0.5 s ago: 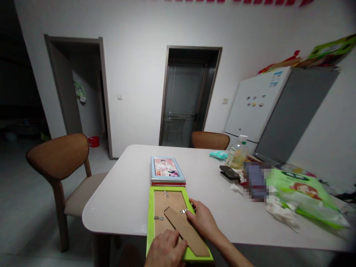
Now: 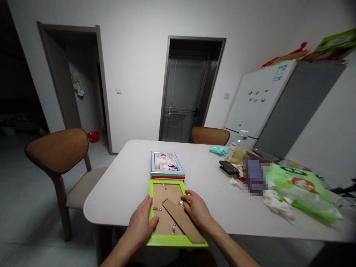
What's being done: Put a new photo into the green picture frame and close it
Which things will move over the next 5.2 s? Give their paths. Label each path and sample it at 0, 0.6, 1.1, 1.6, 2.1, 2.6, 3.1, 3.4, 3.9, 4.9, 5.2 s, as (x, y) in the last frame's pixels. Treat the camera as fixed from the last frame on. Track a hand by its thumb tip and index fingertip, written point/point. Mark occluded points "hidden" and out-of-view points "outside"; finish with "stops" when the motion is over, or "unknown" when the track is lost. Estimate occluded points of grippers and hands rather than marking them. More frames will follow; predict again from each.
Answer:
brown backing board with stand: (172, 210) (168, 210) (168, 210) (168, 210) (168, 210) (168, 210) (169, 209) (167, 206) (138, 204) (117, 205) (117, 205)
left hand: (155, 217)/(154, 198) (153, 216)/(153, 197) (152, 216)/(152, 197) (152, 216)/(152, 196) (151, 215)/(150, 196) (150, 216)/(150, 197) (152, 215)/(151, 196) (157, 208)/(155, 200) (129, 195)/(131, 201) (169, 244)/(168, 219) (170, 245)/(169, 220)
right hand: (185, 202)/(180, 198) (160, 207)/(159, 208) (157, 201)/(157, 202) (163, 188)/(161, 187) (169, 201)/(164, 199) (171, 227)/(167, 226) (174, 217)/(168, 204) (174, 211)/(169, 198) (171, 206)/(169, 198) (181, 211)/(178, 203) (191, 208)/(187, 192)

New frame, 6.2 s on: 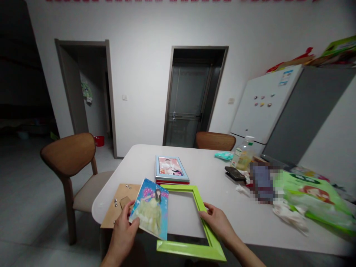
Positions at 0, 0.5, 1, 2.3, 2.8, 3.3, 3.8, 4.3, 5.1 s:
brown backing board with stand: (122, 205) (122, 205) (122, 205) (122, 205) (122, 205) (122, 205) (128, 204) (177, 213) (179, 214)
photo of girl in gown with cream back: (151, 208) (155, 213) (155, 212) (183, 213) (183, 214) (181, 216) (181, 216) hidden hidden
left hand: (137, 216)/(136, 201) (139, 226)/(140, 211) (146, 234)/(158, 217) (174, 261)/(180, 230) (170, 257)/(180, 232) (155, 249)/(165, 224) (115, 227)/(121, 209) (168, 243)/(170, 218) (176, 259)/(174, 227)
right hand: (201, 211)/(199, 203) (200, 211)/(199, 206) (195, 210)/(194, 201) (190, 197)/(184, 192) (191, 198)/(187, 197) (184, 199)/(186, 196) (131, 226)/(132, 208) (194, 236)/(184, 218) (193, 213)/(189, 208)

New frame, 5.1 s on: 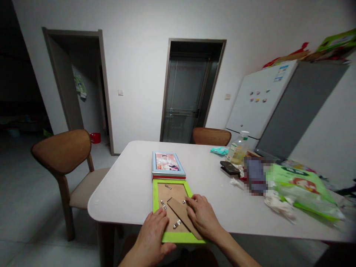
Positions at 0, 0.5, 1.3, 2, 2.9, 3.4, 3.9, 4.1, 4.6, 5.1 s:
green picture frame: (175, 209) (175, 209) (175, 209) (174, 209) (174, 208) (177, 210) (200, 193) (207, 190) (220, 197) (223, 199)
photo of girl in gown with cream back: hidden hidden hidden hidden hidden hidden hidden (207, 189) (220, 197) (222, 199)
left hand: (172, 250)/(170, 221) (173, 248)/(170, 221) (172, 249)/(171, 222) (174, 251)/(172, 223) (169, 251)/(166, 218) (180, 249)/(180, 224) (199, 225)/(190, 208) (202, 209)/(189, 180) (212, 221)/(212, 208) (173, 190)/(168, 184)
right hand: (189, 206)/(185, 201) (189, 206)/(186, 206) (176, 218)/(169, 215) (166, 212)/(158, 212) (171, 183)/(170, 184) (192, 191)/(190, 190) unknown

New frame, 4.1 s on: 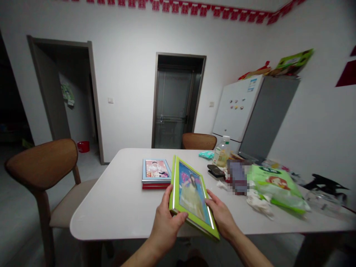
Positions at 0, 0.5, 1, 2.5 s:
green picture frame: (192, 196) (207, 202) stops
photo of girl in gown with cream back: (192, 195) (207, 201) stops
light blue picture frame: (157, 170) (157, 170) (157, 171) (161, 220)
left hand: (187, 216)/(175, 187) (200, 227)/(199, 213) (162, 198)/(158, 193) (175, 248)/(181, 241)
right hand: (205, 199)/(205, 190) (223, 199)/(219, 194) (174, 188)/(172, 180) (178, 214)/(178, 198)

